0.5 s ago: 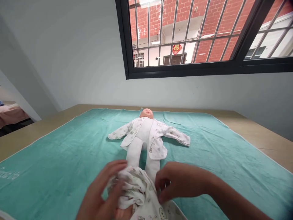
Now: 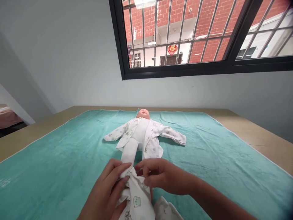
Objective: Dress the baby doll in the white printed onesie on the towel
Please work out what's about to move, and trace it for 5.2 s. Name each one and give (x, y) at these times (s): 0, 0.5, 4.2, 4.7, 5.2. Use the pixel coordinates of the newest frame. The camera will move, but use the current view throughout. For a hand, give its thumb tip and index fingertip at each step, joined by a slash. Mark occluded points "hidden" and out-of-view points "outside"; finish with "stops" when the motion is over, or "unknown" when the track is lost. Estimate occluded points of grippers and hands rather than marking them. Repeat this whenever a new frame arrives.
white printed baby pants: (139, 197) (137, 200) (139, 166) (148, 189) (143, 188)
left hand: (126, 177)/(133, 166) (123, 198)/(133, 171) unknown
right hand: (145, 184)/(149, 184) (137, 193)/(138, 182) (147, 172)/(139, 173) (146, 166)/(139, 168) (150, 162)/(138, 164)

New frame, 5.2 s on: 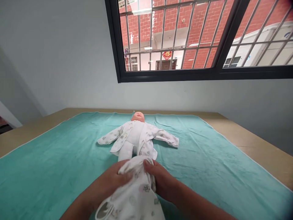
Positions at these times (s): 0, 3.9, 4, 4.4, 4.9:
white printed baby pants: (135, 191) (149, 203) (151, 198) (148, 191) (142, 182)
right hand: (143, 165)/(131, 167) (160, 208)/(157, 196) (162, 201)/(157, 190) (158, 182)/(156, 174) (151, 186)/(146, 169)

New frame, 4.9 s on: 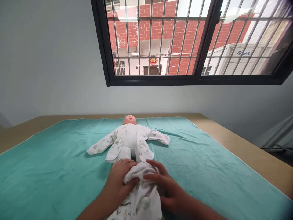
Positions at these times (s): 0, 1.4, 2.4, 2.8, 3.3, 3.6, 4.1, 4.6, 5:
white printed baby pants: (142, 193) (143, 190) (142, 189) (141, 185) (138, 185) stops
left hand: (139, 177)/(140, 169) (134, 187)/(143, 170) (131, 186)/(139, 170) (127, 178)/(137, 167) (131, 174)/(134, 160) (121, 159)/(124, 151) (112, 156)/(115, 150) (107, 158)/(111, 156) (112, 202)/(118, 192)
right hand: (152, 197)/(145, 178) (155, 193)/(143, 163) (152, 174)/(144, 164) (154, 172)/(149, 157) (154, 157)/(151, 156) (155, 157)/(158, 143) (158, 148)/(156, 142) (161, 147)/(159, 146) (150, 162)/(151, 165)

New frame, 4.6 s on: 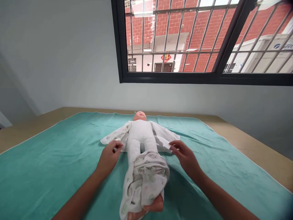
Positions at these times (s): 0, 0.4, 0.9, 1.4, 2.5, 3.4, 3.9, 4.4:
white printed baby pants: (145, 180) (146, 179) (147, 182) (148, 185) (151, 179) (154, 167) (151, 164) (149, 162)
left hand: (119, 150)/(122, 148) (123, 189)/(129, 182) (128, 179)/(131, 180) (130, 193)/(137, 190) (136, 168)/(139, 159) unknown
right hand: (172, 146)/(170, 145) (161, 159)/(160, 162) (161, 163)/(162, 166) (171, 189)/(165, 179) (166, 180)/(164, 175) (162, 166)/(164, 163) (160, 161)/(161, 158) (158, 160)/(158, 154)

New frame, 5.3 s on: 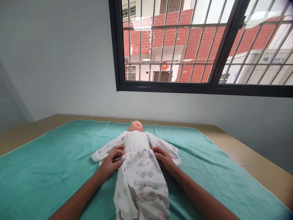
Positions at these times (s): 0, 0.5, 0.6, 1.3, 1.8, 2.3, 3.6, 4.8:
white printed baby pants: (142, 182) (142, 186) (142, 186) (139, 171) (138, 172) (140, 169) (141, 162) (144, 163)
baby doll: (137, 147) (137, 147) (137, 147) (137, 147) (137, 147) (137, 147) (139, 140) (140, 139)
left hand: (124, 158)/(123, 158) (124, 163)/(122, 163) (124, 164)/(121, 164) (122, 144)/(120, 145) (126, 144)/(127, 145) (132, 136)/(132, 138) (128, 162)/(133, 158) (130, 153)/(134, 143)
right hand: (152, 154)/(152, 154) (152, 157)/(156, 157) (153, 157)/(156, 157) (152, 141)/(154, 145) (149, 142)/(149, 145) (152, 145)/(157, 149) (153, 157)/(151, 152) (156, 150)/(156, 149)

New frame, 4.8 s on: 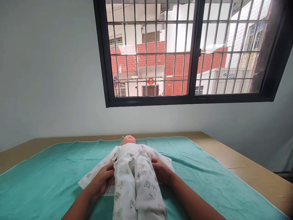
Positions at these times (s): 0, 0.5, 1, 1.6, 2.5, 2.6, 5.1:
white printed baby pants: (136, 183) (138, 185) (140, 190) (139, 198) (139, 196) (139, 193) (138, 209)
baby doll: (131, 156) (131, 156) (134, 156) (134, 160) (135, 163) stops
left hand: (120, 174)/(124, 162) (122, 172)/(124, 165) (123, 171)/(117, 172) (121, 173)/(117, 170) (125, 171)/(122, 171) (126, 165)/(122, 168) unknown

